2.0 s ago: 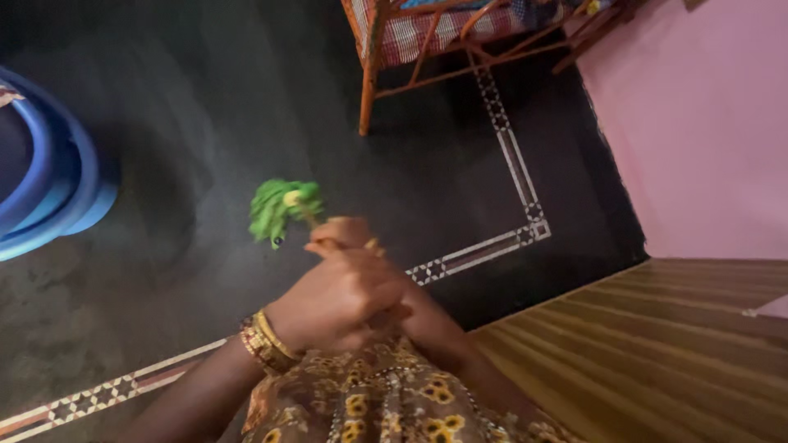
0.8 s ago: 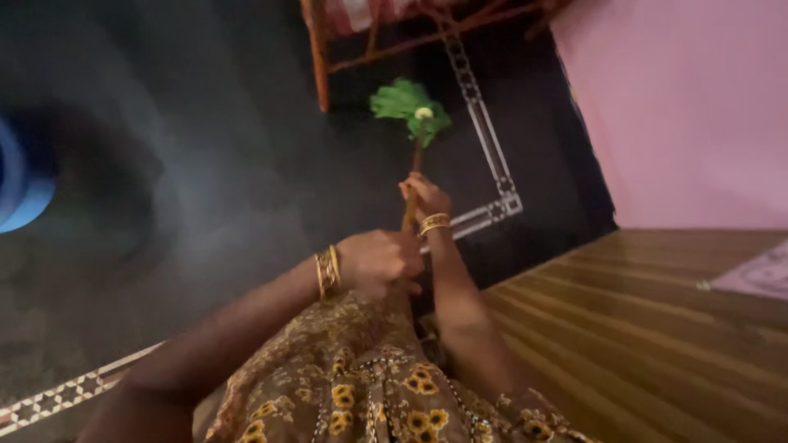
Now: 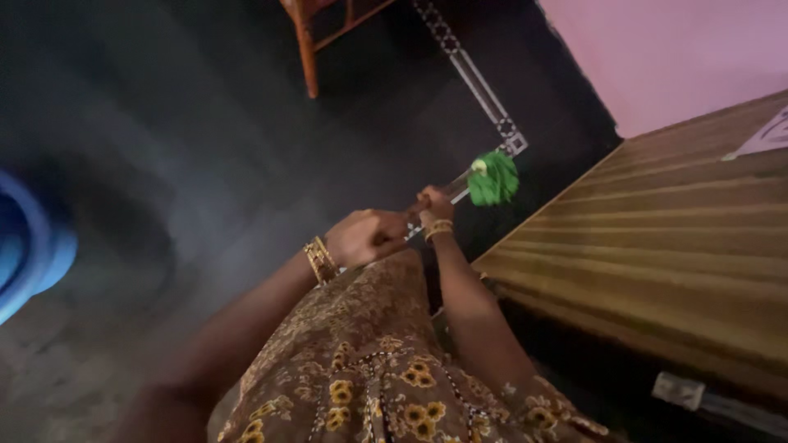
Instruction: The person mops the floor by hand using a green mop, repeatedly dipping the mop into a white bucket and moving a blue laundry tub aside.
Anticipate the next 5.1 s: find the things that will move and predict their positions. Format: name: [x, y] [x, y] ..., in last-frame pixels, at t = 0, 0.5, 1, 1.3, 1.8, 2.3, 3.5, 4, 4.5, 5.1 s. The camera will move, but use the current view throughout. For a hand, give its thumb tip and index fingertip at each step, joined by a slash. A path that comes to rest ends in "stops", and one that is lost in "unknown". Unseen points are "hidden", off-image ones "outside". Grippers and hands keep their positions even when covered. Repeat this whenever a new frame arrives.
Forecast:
green mop with wooden handle: [489, 177] [223, 219] [54, 403] [178, 284] [436, 198] [349, 309] [323, 265] [385, 309] [199, 434] outside
left hand: [404, 244]/[389, 248] [219, 360]/[206, 367] [268, 330]/[235, 337] [348, 386]/[315, 366] [390, 364]/[389, 340] [151, 346]/[137, 360] [244, 423]/[250, 409] [253, 383]/[246, 385] outside outside
right hand: [420, 194]/[424, 200] [224, 249]/[234, 244] [199, 299]/[205, 294] [275, 270]/[280, 267] [412, 240]/[422, 237] [283, 274]/[287, 275] [335, 268]/[347, 258] [346, 293]/[353, 294] [181, 346]/[192, 337] [106, 405]/[129, 378]

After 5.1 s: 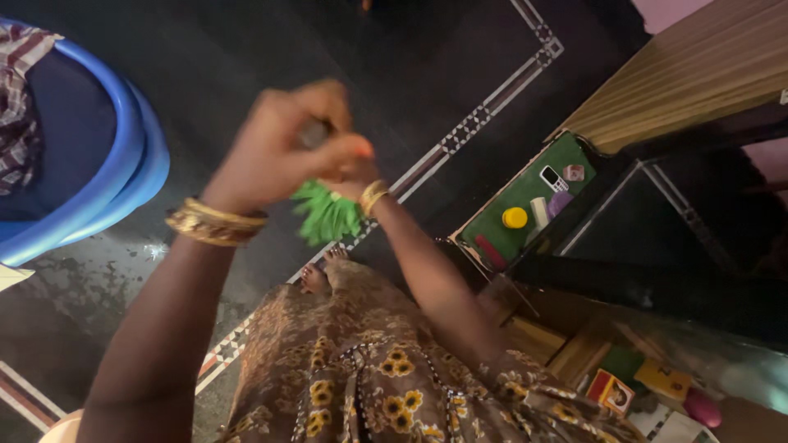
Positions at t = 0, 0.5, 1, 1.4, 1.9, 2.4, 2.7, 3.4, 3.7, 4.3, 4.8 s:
green mop with wooden handle: [327, 209] [478, 140] [464, 189] [462, 124] [217, 165] [83, 381] [113, 247] [251, 38] outside outside [217, 174]
left hand: [359, 133]/[329, 139] [412, 171]/[402, 168] [416, 47]/[401, 68] [438, 193]/[416, 204] [380, 272]/[362, 280] [329, 343]/[302, 344] [307, 370]/[285, 355] [163, 89]/[162, 111] [109, 50]/[113, 66] outside/[8, 121] outside
right hand: [317, 178]/[325, 165] [419, 169]/[423, 152] [391, 163]/[394, 165] [402, 149]/[403, 151] [272, 228]/[272, 218] [201, 326]/[198, 313] [227, 245]/[233, 237] [224, 87]/[235, 89] [130, 41]/[136, 40] [97, 108]/[116, 102] [153, 193]/[173, 196]

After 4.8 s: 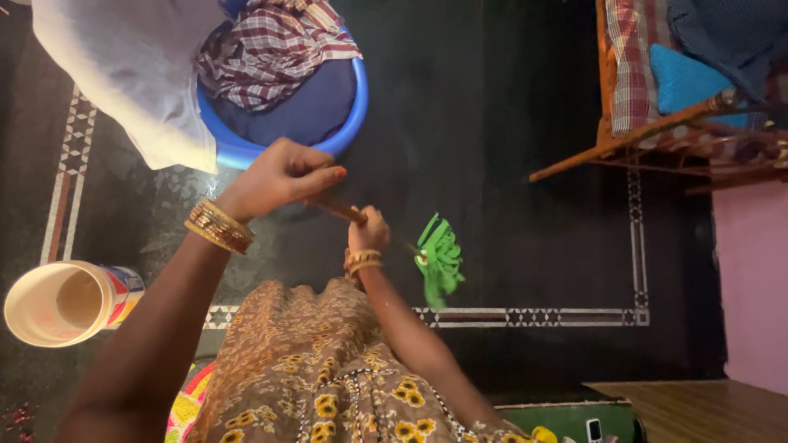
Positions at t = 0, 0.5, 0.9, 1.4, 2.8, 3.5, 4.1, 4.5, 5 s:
green mop with wooden handle: [435, 258] [394, 102] [367, 156] [284, 253] outside [496, 81] [530, 83] outside [509, 14]
left hand: [341, 175]/[307, 197] [387, 202]/[375, 206] [343, 131]/[327, 171] [430, 72]/[361, 101] outside outside outside outside outside
right hand: [352, 210]/[359, 220] [361, 151]/[360, 159] [307, 176]/[311, 169] [308, 175]/[313, 152] [365, 1]/[369, 1] [421, 74]/[422, 83] [465, 60]/[465, 70] [424, 21]/[426, 14] [414, 39]/[419, 42]

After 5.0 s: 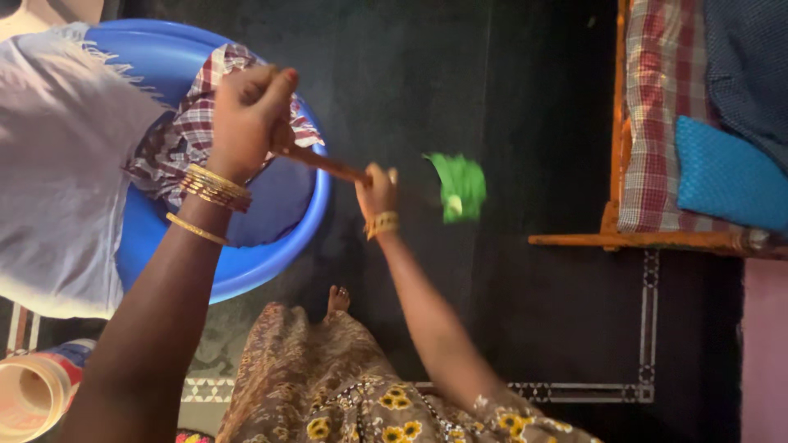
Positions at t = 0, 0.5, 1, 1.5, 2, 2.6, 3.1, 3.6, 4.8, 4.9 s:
green mop with wooden handle: [457, 192] [463, 306] [460, 79] [517, 156] [510, 175] outside outside [468, 18] outside outside
left hand: [287, 77]/[278, 114] [448, 102]/[420, 115] [400, 133]/[392, 128] [406, 131]/[388, 146] [415, 84]/[391, 99] outside outside [369, 17]/[367, 38] outside outside
right hand: [358, 176]/[365, 178] [419, 198]/[418, 197] [392, 116]/[391, 116] [414, 157]/[426, 164] [418, 141]/[429, 150] [202, 8]/[210, 10] outside/[261, 3] [394, 85]/[401, 85] [170, 13]/[178, 7] [161, 6]/[173, 2]

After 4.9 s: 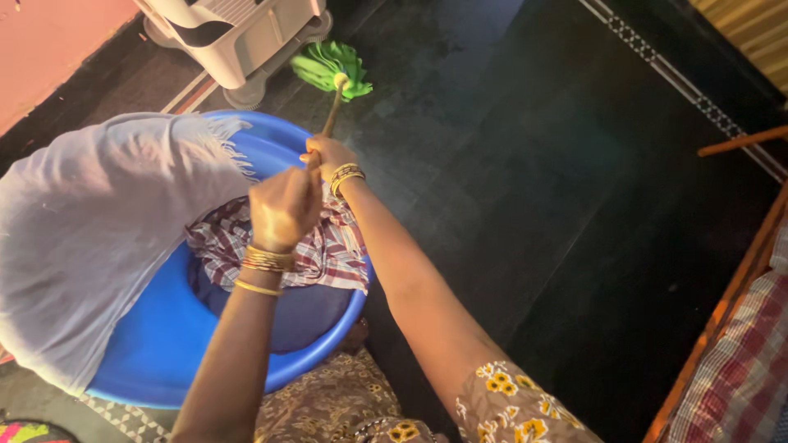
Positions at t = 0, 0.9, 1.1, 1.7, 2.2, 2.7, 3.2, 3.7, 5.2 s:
green mop with wooden handle: [336, 74] [540, 260] [504, 208] [343, 63] [520, 151] [595, 353] [493, 314] [329, 229] [467, 275]
left hand: [317, 169]/[303, 189] [447, 223]/[429, 234] [390, 179]/[377, 194] [290, 137]/[284, 161] [426, 172]/[417, 191] [497, 292]/[473, 302] [392, 237]/[373, 258] [252, 284]/[223, 297] [379, 359]/[374, 353]
right hand: [302, 158]/[313, 158] [450, 235]/[457, 236] [408, 192]/[416, 190] [307, 138]/[312, 135] [437, 187]/[438, 183] [485, 310]/[487, 312] [400, 245]/[406, 249] [299, 215]/[308, 213] [395, 266]/[394, 271]

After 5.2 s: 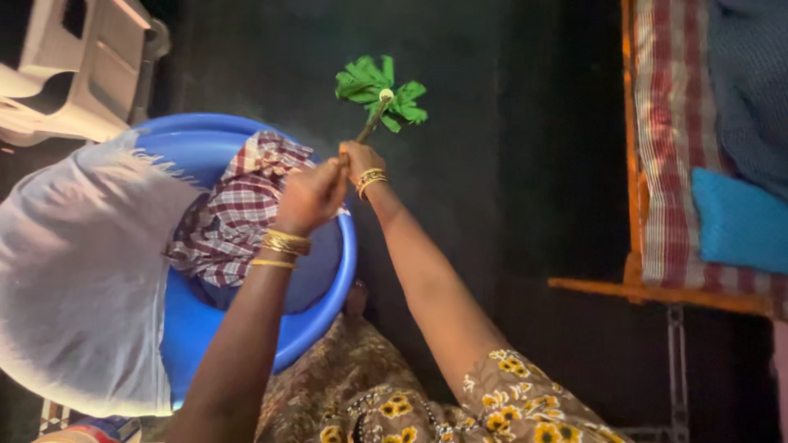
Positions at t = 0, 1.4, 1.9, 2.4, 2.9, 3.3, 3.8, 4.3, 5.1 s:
green mop with wooden handle: [383, 95] [475, 215] [356, 184] [396, 358] outside [304, 398] [322, 276] [367, 355] [410, 371]
blue plastic tub-shaped chair with laundry: [185, 261] [185, 261] [185, 261] [185, 261] [185, 261] [185, 261] [185, 261] [202, 240] [232, 222]
left hand: [344, 173]/[339, 173] [394, 206]/[373, 227] [338, 397]/[337, 383] outside outside outside outside [97, 265]/[34, 216] [133, 247]/[79, 210]
right hand: [339, 150]/[343, 157] [398, 197]/[404, 201] [347, 245]/[354, 235] [363, 351]/[383, 343] [344, 425]/[346, 423] [299, 380]/[300, 380] outside outside outside

